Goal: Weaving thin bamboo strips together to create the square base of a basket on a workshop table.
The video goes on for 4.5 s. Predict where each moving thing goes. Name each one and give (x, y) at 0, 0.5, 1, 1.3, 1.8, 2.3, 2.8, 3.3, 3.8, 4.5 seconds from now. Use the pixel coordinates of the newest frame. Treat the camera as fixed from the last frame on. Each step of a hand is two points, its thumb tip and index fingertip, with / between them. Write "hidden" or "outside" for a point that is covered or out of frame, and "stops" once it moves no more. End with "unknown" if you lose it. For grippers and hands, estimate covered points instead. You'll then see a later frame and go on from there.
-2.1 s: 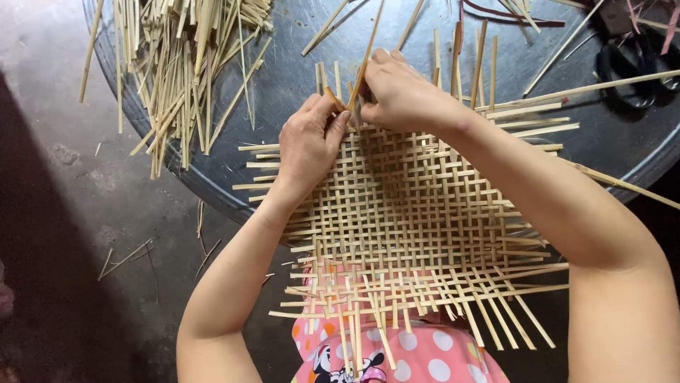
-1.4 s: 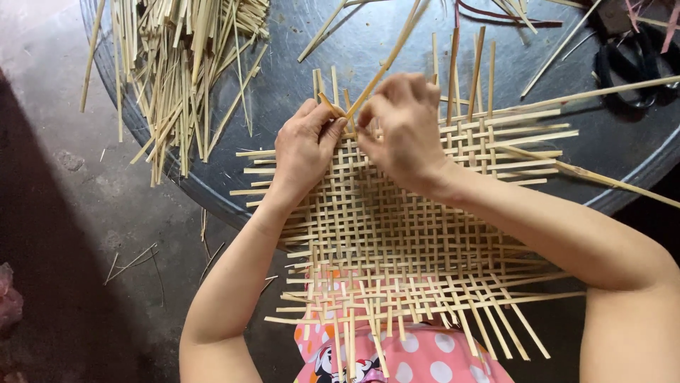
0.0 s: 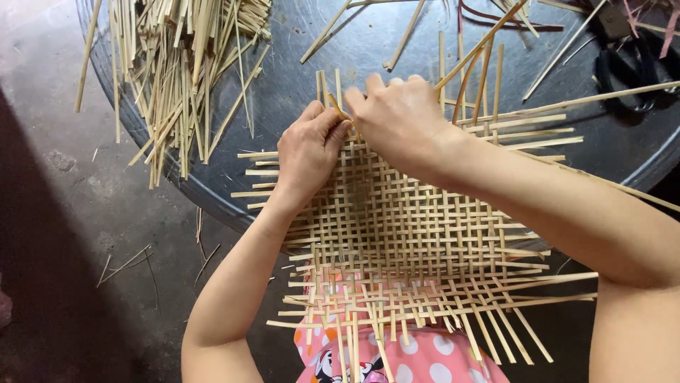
long frayed bamboo strip: (473, 53) (520, 98) (526, 96) (527, 95) (516, 110) (516, 111) (519, 111) (518, 108) (514, 110) (554, 108)
left hand: (349, 120)/(344, 129) (349, 122)/(346, 126) (352, 126)/(347, 127) (353, 142)/(350, 129) (348, 145)/(352, 131) (338, 150)/(343, 118) (337, 137)/(344, 129) (344, 143)/(348, 136) (359, 119)/(367, 115) (375, 123)/(383, 119)
right hand: (369, 106)/(373, 109) (383, 106)/(371, 105) (397, 125)/(381, 129) (397, 125)/(382, 121) (382, 140)/(365, 124) (384, 137)/(368, 124) (388, 138)/(372, 126) (385, 140)/(369, 130) (384, 137)/(382, 120) (477, 115)/(468, 113)

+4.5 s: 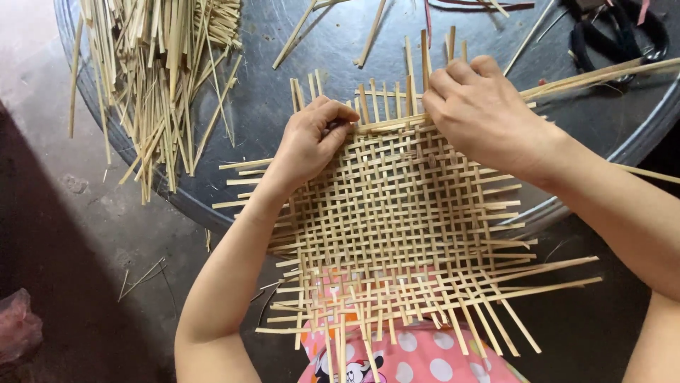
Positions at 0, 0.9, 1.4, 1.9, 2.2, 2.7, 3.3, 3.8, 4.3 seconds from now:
long frayed bamboo strip: (526, 95) (461, 52) (473, 106) (494, 93) (494, 109) (494, 90) (471, 73) (487, 111) (494, 105)
right hand: (450, 108)/(441, 106) (397, 112)/(406, 114) (369, 123)/(364, 110) (358, 98)/(366, 108) (352, 100)/(369, 111) (354, 103)/(372, 117) (363, 96)/(353, 89) (355, 108)/(338, 92) (348, 111)/(343, 119)

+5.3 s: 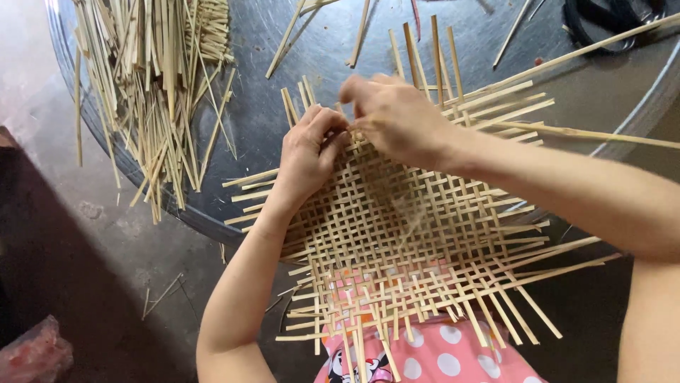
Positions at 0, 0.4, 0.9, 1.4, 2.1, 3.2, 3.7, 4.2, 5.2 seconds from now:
long frayed bamboo strip: (388, 176) (468, 78) (498, 66) (496, 68) (413, 72) (475, 51) (461, 45) (392, 76) (398, 57)
right hand: (355, 115)/(343, 112) (365, 131)/(365, 128) (363, 147)/(368, 151) (347, 104)/(352, 97) (373, 97)/(353, 87) (387, 137)/(379, 138) (401, 130)/(385, 122) (379, 111)/(386, 110) (378, 109)/(389, 118)

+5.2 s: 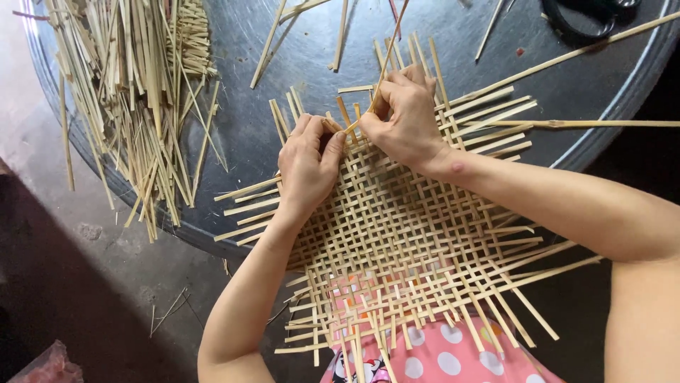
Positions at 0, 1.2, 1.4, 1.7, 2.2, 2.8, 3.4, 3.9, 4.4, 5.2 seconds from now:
long frayed bamboo strip: (387, 62) (392, 82) (405, 74) (386, 76) (503, 57) (476, 64) (481, 74) (483, 76) (485, 85) (508, 78)
left hand: (340, 133)/(334, 138) (339, 130)/(339, 138) (339, 130)/(337, 137) (340, 130)/(339, 138) (338, 132)/(334, 123) (348, 156)/(340, 135) (363, 158)/(353, 126) (348, 153)/(347, 121) (344, 151)/(344, 137) (350, 150)/(349, 133)
right hand: (370, 114)/(382, 124) (389, 68)/(394, 52) (426, 58)/(380, 57) (404, 58)/(395, 62) (430, 90)/(417, 97) (374, 133)/(363, 113) (377, 130)/(371, 123) (380, 128)/(375, 124) (391, 132)/(364, 123) (433, 112)/(398, 103)

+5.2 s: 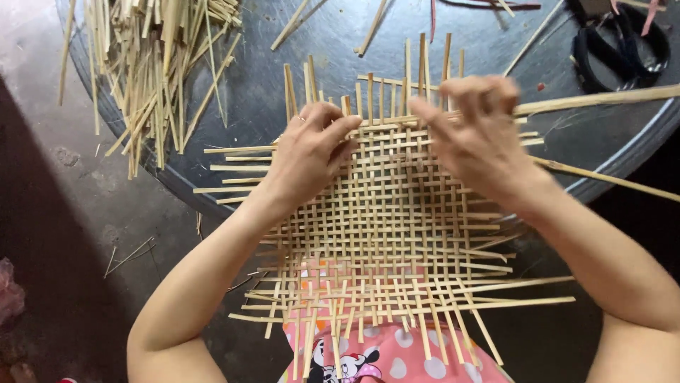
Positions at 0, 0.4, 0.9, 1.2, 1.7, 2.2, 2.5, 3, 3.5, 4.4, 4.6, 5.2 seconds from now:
woven bamboo lattice base: (370, 215) (375, 217) (382, 226) (376, 222) (374, 217) (372, 214) (373, 214) (372, 214) (371, 211) (372, 214) (374, 215) (378, 216)
long frayed bamboo strip: (526, 109) (538, 103) (533, 51) (389, 49) (383, 26) (369, 101) (393, 30) (388, 106) (467, 141) (488, 62) (421, 46) (365, 13)
left hand: (355, 139)/(359, 122) (392, 111)/(403, 113) (393, 125)/(398, 119) (387, 118)/(389, 116) (387, 121)/(393, 112) (392, 118)/(392, 116) (389, 120)/(392, 113) (391, 115)/(388, 114) (367, 85)/(371, 78) (366, 126)/(357, 125) (364, 124)/(355, 125) (360, 126)/(353, 125)
right hand: (445, 123)/(415, 105) (523, 104)/(507, 113) (440, 91)/(429, 76) (421, 124)/(415, 117) (404, 95)/(399, 82) (396, 97)/(395, 89) (396, 100)/(398, 89) (390, 103)/(378, 89) (415, 154)/(397, 116) (409, 100)/(433, 88) (386, 77)/(409, 69) (357, 66)/(368, 53)

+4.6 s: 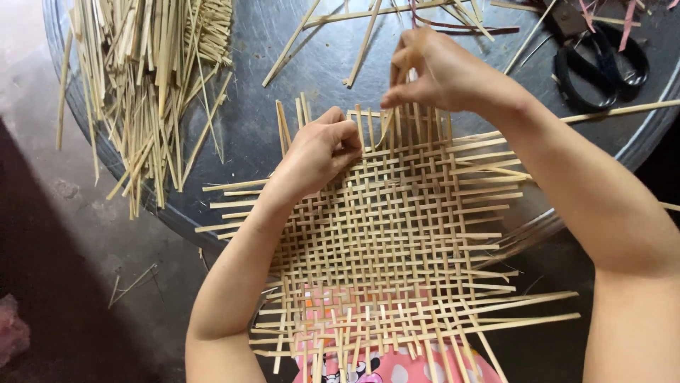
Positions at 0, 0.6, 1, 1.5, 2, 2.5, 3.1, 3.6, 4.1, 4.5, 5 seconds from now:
long frayed bamboo strip: (409, 77) (353, 46) (328, 59) (389, 153) (455, 86) (476, 93) (476, 109) stops
left hand: (359, 153)/(350, 155) (355, 155)/(348, 155) (352, 153)/(348, 156) (374, 147)/(376, 145) (360, 140)/(371, 127) (343, 126)/(356, 122) (333, 131)/(342, 111) (327, 123)/(336, 109) (350, 142)/(349, 113) (353, 142)/(350, 116) (355, 138)/(355, 106)
right hand: (377, 107)/(399, 98) (349, 96)/(359, 83) (347, 113)/(360, 106) (370, 147)/(369, 126) (385, 135)/(386, 132) (391, 137)/(389, 132) (389, 144)/(387, 139) stops

